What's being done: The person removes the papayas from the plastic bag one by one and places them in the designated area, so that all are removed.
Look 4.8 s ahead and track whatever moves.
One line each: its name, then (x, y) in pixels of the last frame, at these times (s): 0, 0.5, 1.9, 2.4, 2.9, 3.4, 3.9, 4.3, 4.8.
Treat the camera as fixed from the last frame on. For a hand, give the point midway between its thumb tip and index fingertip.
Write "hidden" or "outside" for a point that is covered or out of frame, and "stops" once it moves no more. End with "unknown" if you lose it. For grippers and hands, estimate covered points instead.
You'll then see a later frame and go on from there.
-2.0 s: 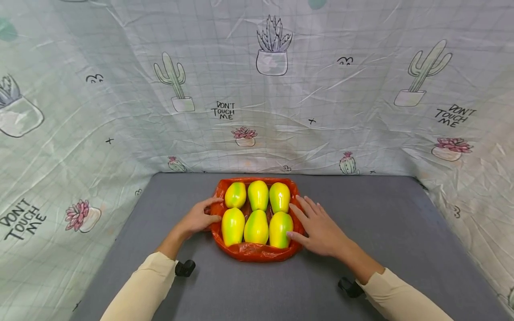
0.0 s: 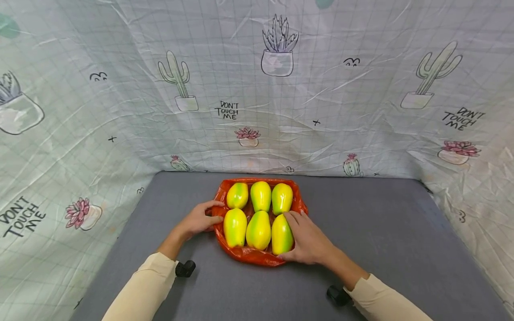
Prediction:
yellow-green papaya: (282, 234) (282, 231) (300, 220) (308, 213) (318, 208) (326, 204) (333, 201) (339, 199) (346, 197)
right hand: (278, 234) (278, 231) (297, 220) (306, 213) (315, 208) (323, 204) (331, 200) (337, 198) (345, 196)

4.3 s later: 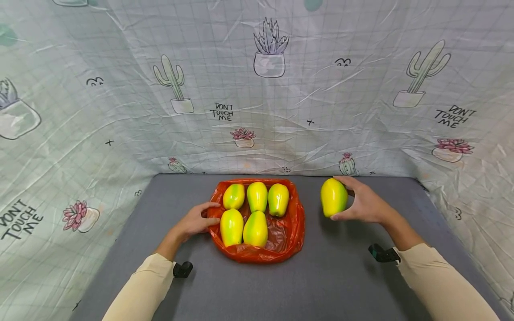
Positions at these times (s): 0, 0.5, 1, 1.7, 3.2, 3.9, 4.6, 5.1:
yellow-green papaya: (334, 198) (341, 196) (349, 194) (360, 194) (384, 196) (390, 198) stops
right hand: (332, 197) (339, 194) (346, 193) (357, 193) (381, 194) (387, 197) stops

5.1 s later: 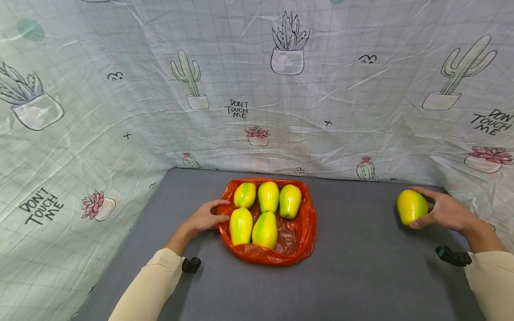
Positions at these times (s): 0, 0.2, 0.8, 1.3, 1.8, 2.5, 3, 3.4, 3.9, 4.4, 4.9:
yellow-green papaya: (412, 208) (412, 208) (411, 208) (408, 209) (406, 209) (402, 209) stops
right hand: (409, 206) (409, 206) (409, 206) (406, 207) (404, 206) (404, 204) (404, 203) (403, 200) (392, 200) (385, 204) (378, 209)

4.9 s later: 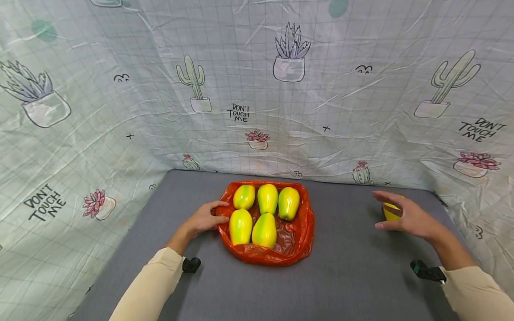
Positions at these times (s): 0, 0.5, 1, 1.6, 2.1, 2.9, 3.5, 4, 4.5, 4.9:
right hand: (373, 210) (362, 217) (350, 222) (339, 226) (330, 229) (313, 234) (291, 233) (274, 232) (265, 227) (264, 229)

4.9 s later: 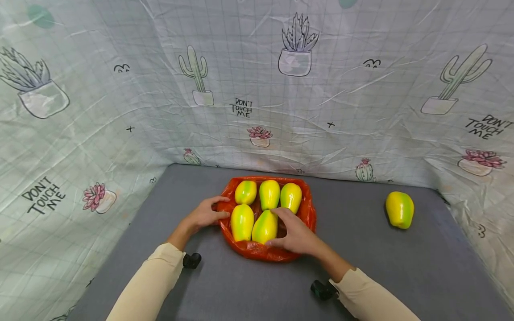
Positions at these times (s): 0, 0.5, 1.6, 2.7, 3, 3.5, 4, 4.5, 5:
yellow-green papaya: (265, 227) (264, 229) (277, 224) (303, 213) (314, 210) (327, 207) (337, 204) (346, 202) (354, 201)
right hand: (266, 227) (260, 229) (274, 224) (301, 212) (311, 210) (325, 207) (334, 203) (344, 200) (352, 200)

